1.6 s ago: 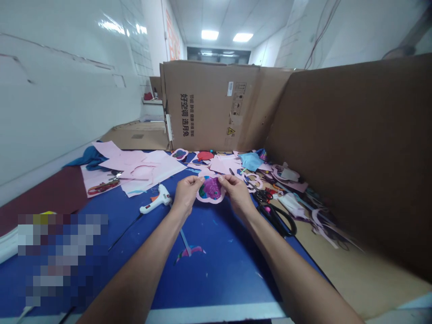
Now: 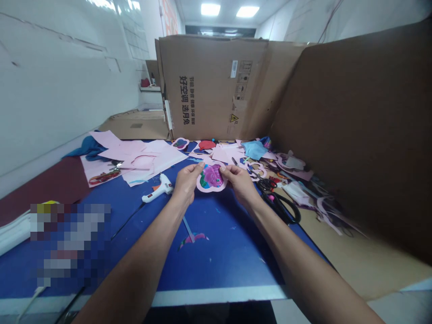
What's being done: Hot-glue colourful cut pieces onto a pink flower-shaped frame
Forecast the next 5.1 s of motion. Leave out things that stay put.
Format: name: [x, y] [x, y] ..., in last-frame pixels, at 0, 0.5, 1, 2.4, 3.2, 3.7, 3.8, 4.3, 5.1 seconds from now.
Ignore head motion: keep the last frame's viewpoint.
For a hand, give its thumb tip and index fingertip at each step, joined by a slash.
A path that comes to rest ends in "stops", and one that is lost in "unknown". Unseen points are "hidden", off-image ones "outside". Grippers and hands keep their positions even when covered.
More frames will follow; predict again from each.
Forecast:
pink flower frame with purple and teal pieces: [211, 177] [213, 169] [214, 167] [217, 162] [221, 160] [221, 160] [221, 160] [219, 160] [223, 159]
left hand: [208, 162]/[205, 170] [207, 161]/[204, 171] [208, 162]/[205, 172] [212, 172]/[210, 170] [207, 167]/[208, 171] [208, 164]/[208, 171] [213, 165]/[208, 171] [206, 169]/[208, 174] [197, 165]/[198, 176]
right hand: [219, 168]/[223, 176] [218, 167]/[224, 178] [209, 176]/[215, 175] [215, 174]/[220, 171] [219, 170]/[223, 170] [218, 170]/[223, 170] [218, 170]/[223, 170] [217, 171]/[221, 171] [220, 169]/[224, 167]

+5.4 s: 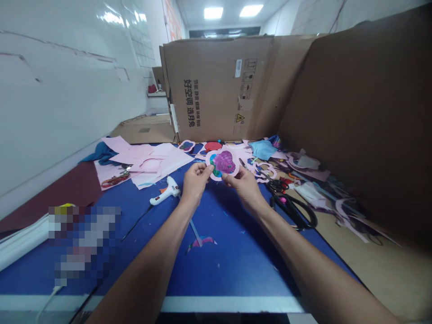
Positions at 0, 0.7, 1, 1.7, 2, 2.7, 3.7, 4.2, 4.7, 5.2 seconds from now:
pink flower frame with purple and teal pieces: [222, 165] [221, 169] [220, 177] [218, 184] [215, 182] [211, 180] [215, 170] [217, 173] [217, 171] [217, 168]
left hand: [214, 163]/[209, 170] [212, 162]/[209, 172] [214, 166]/[210, 173] [216, 171]/[212, 173] [212, 169]/[208, 172] [212, 165]/[208, 169] [214, 166]/[209, 171] [213, 166]/[210, 172] [205, 158]/[208, 169] [214, 165]/[210, 173]
right hand: [221, 174]/[226, 174] [219, 175]/[224, 176] [219, 175]/[221, 171] [222, 172]/[225, 178] [224, 170]/[228, 180] [217, 183]/[223, 185] [219, 178]/[226, 181] [215, 183]/[219, 185] [217, 178]/[222, 183] [223, 170]/[227, 180]

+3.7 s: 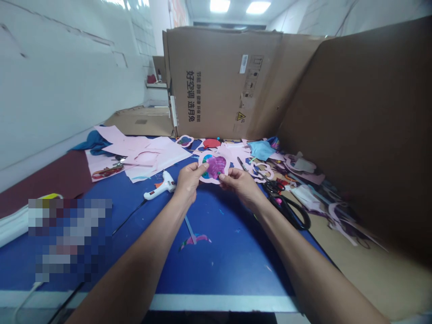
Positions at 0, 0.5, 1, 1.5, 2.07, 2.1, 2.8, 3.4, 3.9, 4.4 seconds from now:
pink flower frame with purple and teal pieces: [214, 167] [216, 170] [216, 168] [216, 165] [215, 163] [215, 163] [214, 171] [212, 171] [205, 163] [199, 164]
left hand: [213, 163]/[208, 168] [213, 163]/[208, 169] [204, 154]/[206, 165] [213, 162]/[208, 170] [210, 158]/[208, 167] [210, 157]/[208, 167] [210, 162]/[205, 168] [214, 164]/[209, 164] [208, 158]/[200, 160] [202, 156]/[196, 159]
right hand: [217, 176]/[224, 179] [213, 180]/[217, 183] [216, 175]/[220, 180] [223, 168]/[225, 178] [217, 175]/[218, 179] [217, 175]/[218, 179] [217, 175]/[219, 178] [219, 172]/[223, 176] [266, 178]/[268, 178] [277, 187]/[273, 184]

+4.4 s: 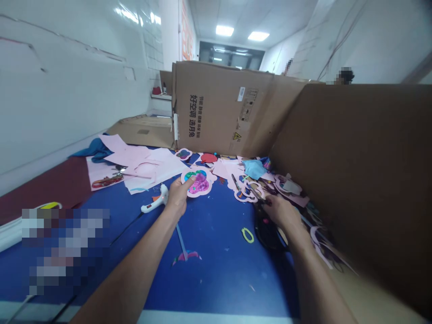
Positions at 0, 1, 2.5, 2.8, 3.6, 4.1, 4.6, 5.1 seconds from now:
pink flower frame with purple and teal pieces: [196, 183] [204, 187] [208, 191] [199, 185] stops
small black-handled scissors: [263, 201] [222, 208] [235, 194] [227, 199] [222, 206] stops
left hand: [200, 176]/[195, 177] [209, 180]/[206, 179] [216, 190]/[210, 191] [209, 183]/[203, 184] [206, 184]/[200, 184] stops
right hand: [267, 207]/[263, 203] [214, 208]/[212, 203] [225, 201]/[227, 196] [221, 207]/[220, 208] [217, 215]/[214, 213] stops

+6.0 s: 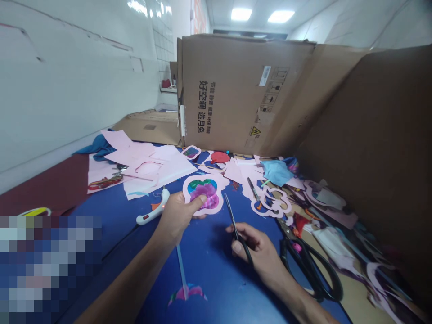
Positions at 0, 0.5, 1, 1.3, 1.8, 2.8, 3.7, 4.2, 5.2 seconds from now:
right hand: [229, 242]/[225, 235] [228, 241]/[223, 235] [227, 241]/[223, 235] [226, 242]/[223, 235] [227, 242]/[223, 235] [228, 242]/[223, 235] [229, 236]/[225, 231] [229, 233]/[226, 226] [228, 241]/[221, 229]

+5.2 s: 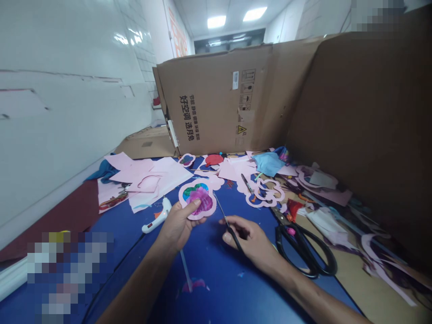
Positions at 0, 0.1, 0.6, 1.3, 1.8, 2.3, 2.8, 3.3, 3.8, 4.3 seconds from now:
pink flower frame with purple and teal pieces: [198, 199] [199, 200] [202, 203] [206, 207] [207, 207] [207, 207] [208, 207] [207, 206] [203, 201] [208, 205]
small black-handled scissors: [227, 224] [228, 225] [230, 225] [230, 222] [231, 222] [231, 222] [231, 221] [231, 217] [234, 216] [243, 208]
left hand: [205, 198]/[202, 198] [206, 199]/[203, 199] [209, 201]/[207, 200] [211, 204]/[214, 208] [211, 205]/[216, 208] [212, 205]/[216, 209] [212, 206]/[216, 208] [211, 204]/[215, 206] [212, 202]/[211, 202] [215, 206]/[215, 208]
right hand: [220, 235]/[217, 226] [220, 235]/[217, 226] [221, 233]/[218, 225] [224, 231]/[220, 224] [224, 229]/[221, 224] [224, 228]/[221, 223] [225, 227]/[221, 223] [224, 226]/[221, 222] [226, 222]/[223, 216] [232, 214]/[232, 204]

